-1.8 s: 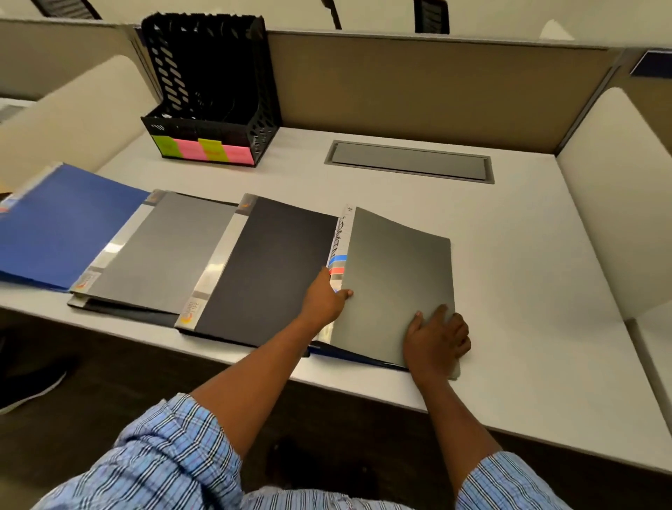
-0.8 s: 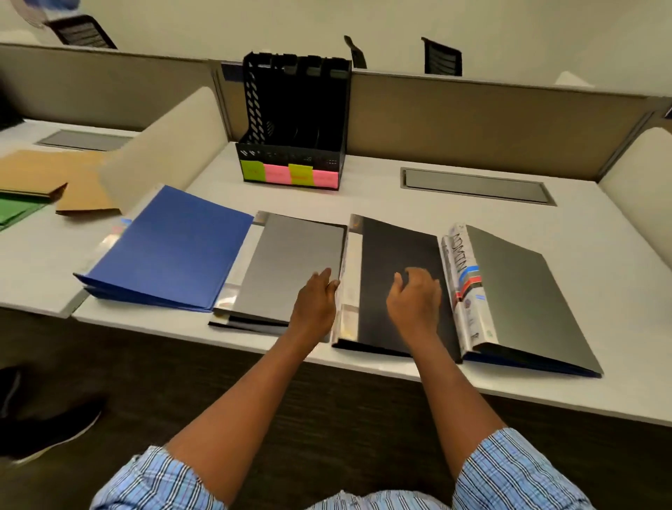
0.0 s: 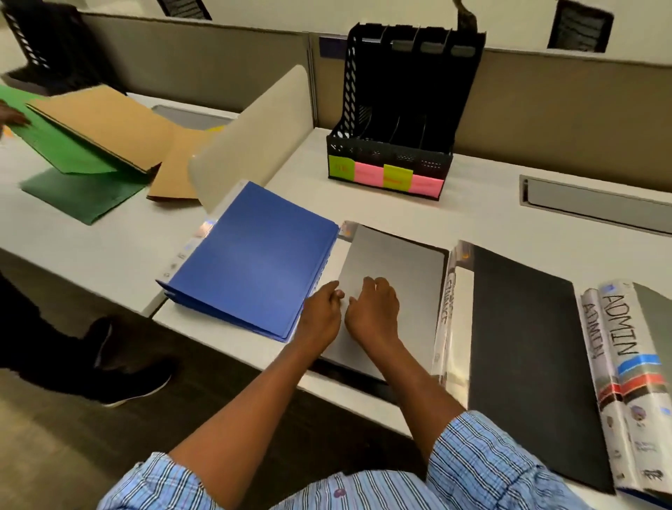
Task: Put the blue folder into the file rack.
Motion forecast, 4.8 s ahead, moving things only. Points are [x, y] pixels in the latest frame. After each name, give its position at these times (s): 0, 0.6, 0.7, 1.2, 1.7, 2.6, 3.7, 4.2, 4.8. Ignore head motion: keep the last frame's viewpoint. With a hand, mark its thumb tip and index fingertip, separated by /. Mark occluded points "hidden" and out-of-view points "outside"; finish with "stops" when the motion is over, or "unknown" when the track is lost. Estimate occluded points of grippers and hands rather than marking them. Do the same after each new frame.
blue HR folder with SRS logo: [252, 258] [252, 258] [252, 258] [252, 258] [255, 257] [261, 232] [284, 81] [276, 11] outside
left hand: [337, 292]/[338, 281] [308, 254]/[309, 242] [294, 248]/[297, 234] [258, 226]/[260, 212] [227, 230]/[217, 228] [249, 196]/[249, 196] outside/[242, 25] outside outside
right hand: [353, 296]/[368, 277] [319, 257]/[348, 241] [306, 247]/[336, 232] [256, 267]/[286, 253] [250, 265]/[278, 255] [243, 235]/[279, 231] [251, 160]/[274, 117] [294, 124]/[312, 83] [331, 102]/[347, 64]

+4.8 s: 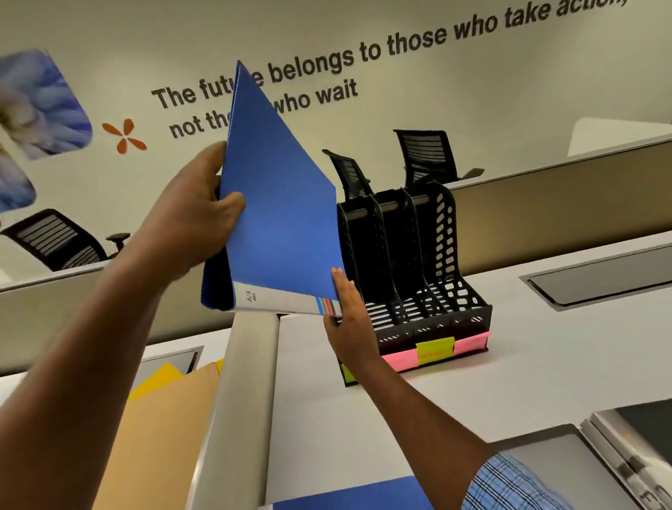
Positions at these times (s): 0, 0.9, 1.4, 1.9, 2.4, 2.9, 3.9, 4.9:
blue HR folder with SRS logo: [275, 216] [303, 250] [310, 256] [326, 268] [323, 280] [328, 277] [326, 300] [326, 300]
blue HR folder: [357, 497] [357, 497] [357, 497] [357, 497] [357, 497] [357, 497] [357, 497] outside
left hand: [236, 196]/[256, 151] [272, 222]/[309, 201] [286, 222]/[301, 210] [303, 233]/[304, 228] [305, 244]/[308, 244] [315, 232]/[312, 243] [323, 421]/[312, 415] outside
right hand: [331, 314]/[340, 268] [333, 329]/[335, 307] [322, 336]/[336, 313] [326, 335]/[345, 310] [327, 339]/[347, 324] [331, 337]/[350, 326] [345, 443]/[364, 409] outside

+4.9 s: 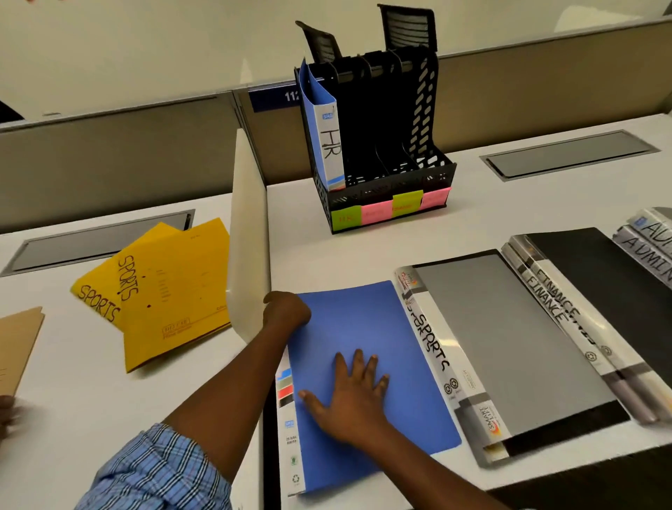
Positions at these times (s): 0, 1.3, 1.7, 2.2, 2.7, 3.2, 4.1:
blue HR folder: [357, 379] [352, 276] [380, 221] [411, 131] [323, 75] [302, 74] [315, 116]
left hand: [289, 305]/[287, 303] [340, 167]/[311, 168] [316, 67]/[342, 147] outside/[372, 63] outside outside [320, 17]/[333, 9]
right hand: [303, 390]/[340, 349] [321, 332]/[366, 255] [371, 286]/[411, 231] [391, 190]/[431, 140] [352, 132]/[374, 83] [336, 139]/[349, 96] [334, 171]/[338, 150]

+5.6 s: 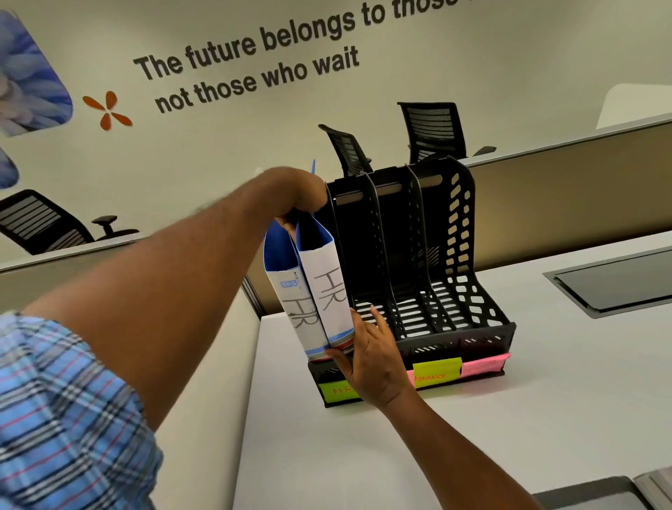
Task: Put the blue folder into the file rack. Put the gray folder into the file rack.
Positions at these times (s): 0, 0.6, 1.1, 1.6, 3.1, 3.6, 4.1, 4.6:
gray SPORTS folder: [598, 501] [598, 501] [598, 501] [598, 501] [598, 501] [598, 501] outside outside
left hand: [303, 210]/[302, 218] [298, 211]/[300, 215] [300, 209]/[305, 211] [312, 195]/[306, 206] outside outside outside outside
right hand: [326, 349]/[347, 315] [344, 357]/[351, 345] [353, 347]/[351, 338] [350, 359]/[354, 334] outside/[467, 500] outside outside outside

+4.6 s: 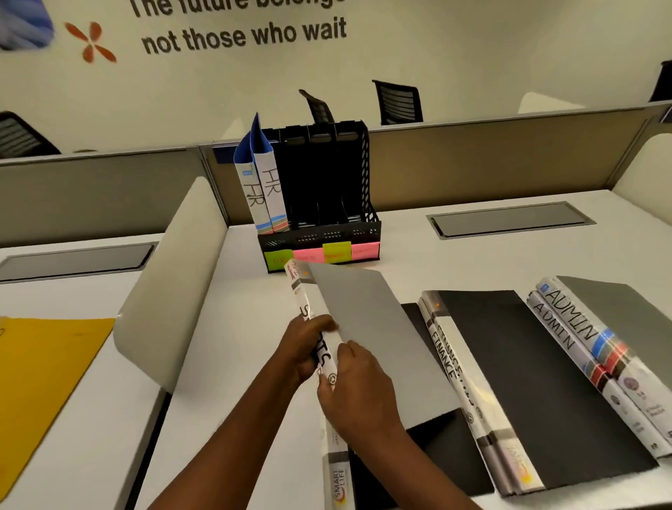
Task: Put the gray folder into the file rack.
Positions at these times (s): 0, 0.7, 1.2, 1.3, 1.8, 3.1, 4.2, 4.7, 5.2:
gray SPORTS folder: [370, 342] [300, 190] [293, 137] [293, 126] [299, 129] [295, 160] [300, 178] [294, 182] [294, 182]
left hand: [335, 329]/[337, 316] [321, 216]/[306, 200] [277, 250]/[269, 227] [279, 257]/[263, 228] [280, 231]/[261, 214] [274, 234]/[261, 221] [274, 236]/[261, 221] [292, 291]/[280, 289] [324, 322]/[311, 332]
right hand: [318, 363]/[332, 336] [318, 268]/[328, 240] [298, 209]/[306, 182] [293, 202]/[302, 174] [287, 187]/[294, 173] [287, 216]/[299, 194] [272, 231]/[300, 197] [295, 258]/[321, 232] [308, 358]/[343, 335]

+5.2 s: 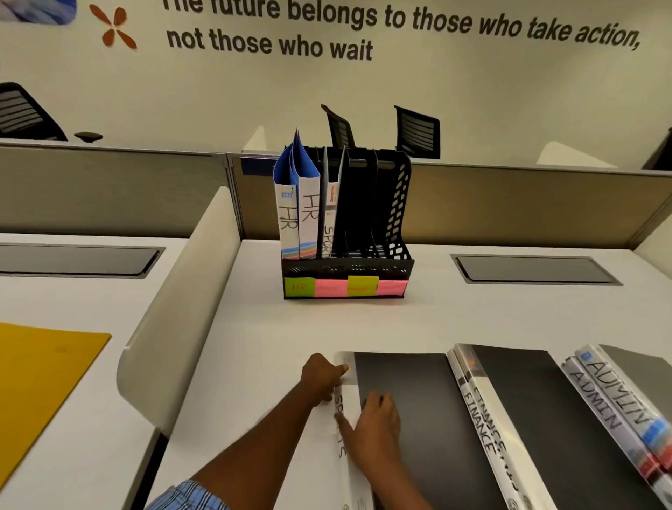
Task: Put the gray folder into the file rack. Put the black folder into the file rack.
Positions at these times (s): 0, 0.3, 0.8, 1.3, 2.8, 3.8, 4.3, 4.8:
black SPORTS folder: [415, 431] [436, 479] [442, 497] [436, 439] [365, 138] [344, 185] [348, 192] [346, 193]
left hand: [357, 381]/[342, 392] [373, 399]/[357, 399] [375, 405]/[363, 400] [366, 348]/[361, 344] [317, 265]/[298, 234] [292, 267]/[292, 256] [294, 269]/[291, 255] [298, 265]/[294, 256]
right hand: [339, 428]/[379, 400] [334, 489]/[386, 429] [349, 499]/[386, 429] [354, 445]/[385, 378] [342, 213]/[354, 195] [321, 234]/[336, 219] [324, 234]/[344, 216] [328, 242]/[345, 212]

